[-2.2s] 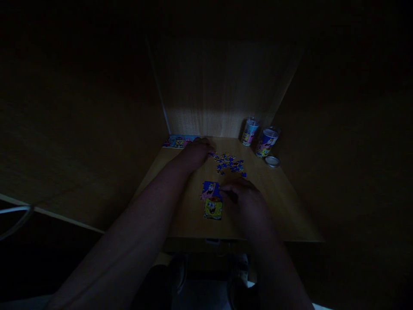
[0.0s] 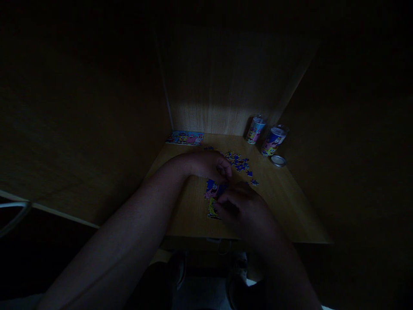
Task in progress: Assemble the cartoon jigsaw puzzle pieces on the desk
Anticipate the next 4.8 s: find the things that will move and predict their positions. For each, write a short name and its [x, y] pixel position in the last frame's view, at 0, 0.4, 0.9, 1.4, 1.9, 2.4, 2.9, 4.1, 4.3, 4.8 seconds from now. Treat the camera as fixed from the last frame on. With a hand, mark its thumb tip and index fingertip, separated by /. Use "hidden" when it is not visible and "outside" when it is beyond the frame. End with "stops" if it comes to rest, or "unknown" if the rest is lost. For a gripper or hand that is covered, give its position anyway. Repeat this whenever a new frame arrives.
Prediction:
partly assembled SpongeBob puzzle: [214, 198] [214, 198] [214, 198] [214, 198] [214, 198] [215, 195] [218, 188] stops
left hand: [225, 184]/[228, 183] [224, 185]/[227, 183] [224, 185]/[227, 184] [223, 185]/[225, 184] [225, 179]/[223, 179] [223, 163]/[226, 165] [202, 193]/[209, 195] [218, 206]/[226, 202] [208, 198]/[216, 194] [210, 200]/[219, 190]
right hand: [219, 204]/[219, 209] [214, 206]/[218, 212] [216, 204]/[218, 213] [223, 199]/[220, 212] [234, 188]/[228, 196] [218, 201]/[214, 192] [251, 187]/[243, 183] [262, 188]/[260, 184] [256, 185]/[257, 185] [244, 187]/[243, 189]

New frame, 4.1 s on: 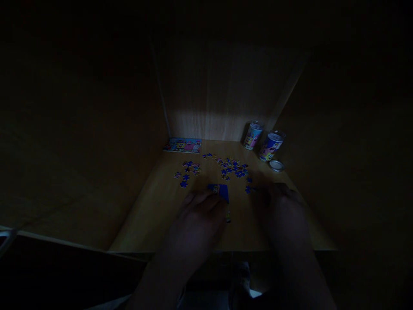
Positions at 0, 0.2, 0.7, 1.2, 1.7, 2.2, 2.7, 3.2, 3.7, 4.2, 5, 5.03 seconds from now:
light blue patterned puzzle piece: [249, 189] [249, 189] [243, 193] [218, 213] [218, 213] [215, 214] [213, 214] stops
left hand: [221, 216]/[228, 212] [210, 208]/[218, 203] [212, 210]/[221, 199] [213, 221]/[221, 212] [211, 222]/[214, 219] [213, 216]/[216, 220] [208, 213]/[216, 214] [207, 215]/[217, 215] [210, 216]/[221, 215] [211, 213]/[217, 218] [172, 191]/[173, 191] [172, 191]/[173, 191]
right hand: [263, 195]/[261, 190] [257, 192]/[258, 191] [246, 195]/[244, 196] [224, 211]/[221, 212] [226, 213]/[223, 214] [223, 215]/[219, 214] [223, 214]/[220, 217] [223, 212]/[220, 215] [221, 211]/[219, 212] [224, 209]/[219, 211] [265, 196]/[261, 191] [264, 196]/[260, 191]

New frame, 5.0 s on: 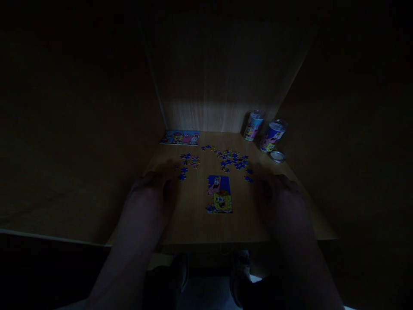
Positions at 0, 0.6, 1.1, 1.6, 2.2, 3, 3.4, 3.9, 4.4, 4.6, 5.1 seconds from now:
left hand: [169, 184]/[171, 184] [166, 190]/[178, 177] [182, 185]/[182, 186] [179, 184]/[180, 184] [191, 188]/[189, 172] [190, 186]/[179, 171] [191, 186]/[181, 172] stops
right hand: [264, 188]/[260, 182] [257, 186]/[254, 181] stops

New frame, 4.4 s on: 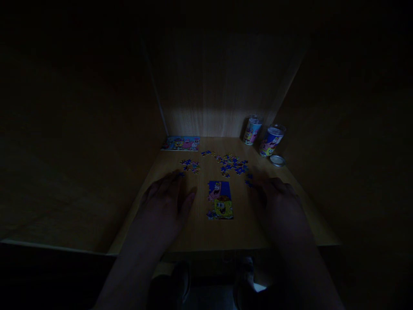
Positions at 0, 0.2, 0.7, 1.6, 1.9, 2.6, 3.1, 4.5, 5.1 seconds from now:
left hand: [192, 192]/[183, 178] [192, 192]/[183, 178] [192, 192]/[185, 178] [192, 192]/[184, 178] [193, 192]/[184, 178] [193, 192]/[184, 178] [193, 192]/[186, 179] [166, 197]/[171, 180] [166, 195]/[176, 188]

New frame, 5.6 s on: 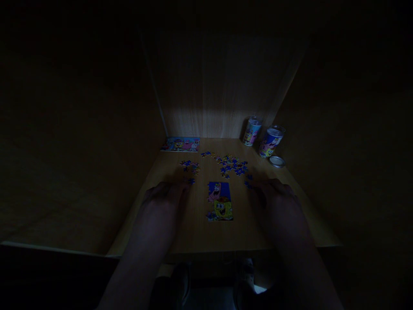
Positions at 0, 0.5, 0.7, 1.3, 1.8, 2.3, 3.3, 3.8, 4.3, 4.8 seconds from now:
blue puzzle piece: [248, 183] [248, 183] [248, 183] [248, 183] [248, 183] [248, 183] [248, 187] [248, 190] [231, 204] [231, 211]
left hand: [176, 195]/[186, 189] [185, 192]/[188, 192] [185, 194]/[187, 195] [185, 198]/[188, 203] [185, 200]/[188, 205] [187, 199]/[192, 204] [212, 213]/[221, 207] [212, 214]/[220, 209] [214, 218]/[220, 203] [228, 216]/[232, 205]
right hand: [255, 191]/[252, 187] [255, 191]/[252, 187] [256, 191]/[252, 188] [255, 191]/[252, 187] [255, 192]/[252, 188] [256, 191]/[251, 185] [253, 191]/[251, 189] [248, 194]/[248, 191] [235, 207]/[235, 206] [234, 213]/[239, 211]

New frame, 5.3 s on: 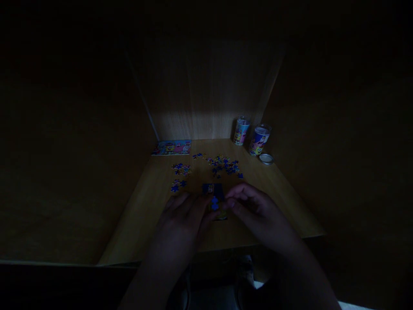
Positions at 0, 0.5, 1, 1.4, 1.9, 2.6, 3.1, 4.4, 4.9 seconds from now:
left hand: [216, 211]/[212, 201] [213, 212]/[214, 202] [215, 217]/[222, 207] stops
right hand: [227, 202]/[225, 202] [238, 188]/[232, 191] [249, 186]/[249, 183] [247, 186]/[246, 184] [247, 188]/[245, 183] [234, 194]/[233, 176] stops

